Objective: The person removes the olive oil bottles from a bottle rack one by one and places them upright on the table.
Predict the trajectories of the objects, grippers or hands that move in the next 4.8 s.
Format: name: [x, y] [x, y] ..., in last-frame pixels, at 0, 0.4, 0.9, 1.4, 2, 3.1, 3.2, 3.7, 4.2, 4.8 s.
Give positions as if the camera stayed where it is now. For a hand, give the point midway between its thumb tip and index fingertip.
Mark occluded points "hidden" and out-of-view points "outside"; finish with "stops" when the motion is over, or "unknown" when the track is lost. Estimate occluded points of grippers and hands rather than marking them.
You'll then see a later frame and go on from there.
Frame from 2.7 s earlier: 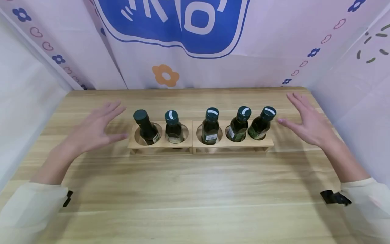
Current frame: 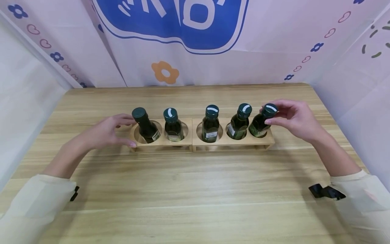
dark green olive oil bottle: [261, 122] [262, 121] [263, 121] [267, 115] [269, 108] [269, 94] [267, 93] [259, 93] [256, 96] [256, 96]
right hand: [259, 116] [259, 116] [260, 115] [268, 104] [272, 94] [270, 79] [268, 79] [256, 80] [253, 83] [253, 84]

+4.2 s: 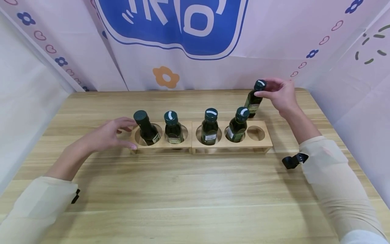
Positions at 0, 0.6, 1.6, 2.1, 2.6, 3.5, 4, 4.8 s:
right hand: [251, 87] [251, 88] [261, 83] [252, 93] [235, 113] [234, 118] [234, 118] [235, 115]

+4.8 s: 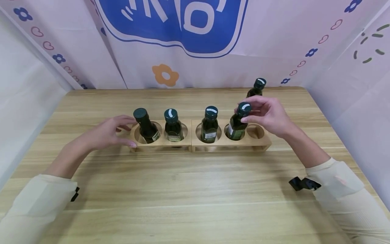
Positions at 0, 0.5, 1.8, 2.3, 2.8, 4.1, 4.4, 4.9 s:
dark green olive oil bottle: [239, 122] [241, 119] [239, 106] [237, 100] [235, 97] [230, 100] stops
right hand: [235, 113] [238, 108] [237, 92] [234, 86] [232, 84] [226, 88] [226, 88] [229, 83]

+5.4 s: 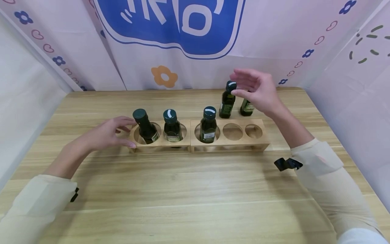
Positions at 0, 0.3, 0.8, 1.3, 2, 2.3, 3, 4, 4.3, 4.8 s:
right hand: [227, 83] [222, 92] [217, 106] [210, 113] [202, 118] stops

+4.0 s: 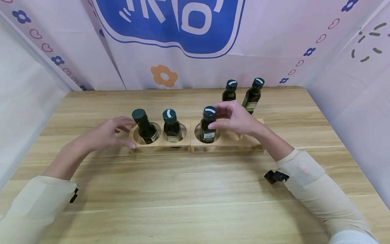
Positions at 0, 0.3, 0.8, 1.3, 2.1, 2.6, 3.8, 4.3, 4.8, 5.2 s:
dark green olive oil bottle: [208, 125] [209, 125] [208, 125] [208, 126] [208, 125] [209, 123] [211, 113] [210, 111] [210, 108] [210, 105]
right hand: [202, 121] [202, 121] [202, 120] [202, 120] [202, 120] [203, 116] [206, 105] [205, 102] [205, 99] [205, 96]

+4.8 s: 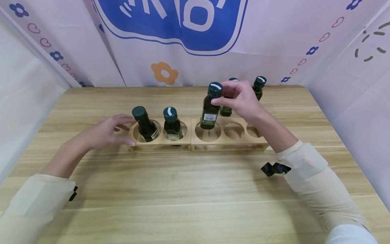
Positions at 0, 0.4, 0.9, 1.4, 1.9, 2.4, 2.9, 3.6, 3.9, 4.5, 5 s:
dark green olive oil bottle: [211, 106] [211, 103] [211, 98] [210, 94] [206, 92] [205, 93] [204, 96] [203, 97] stops
right hand: [206, 98] [206, 94] [206, 88] [204, 83] [200, 82] [198, 84] [196, 88] [195, 90] stops

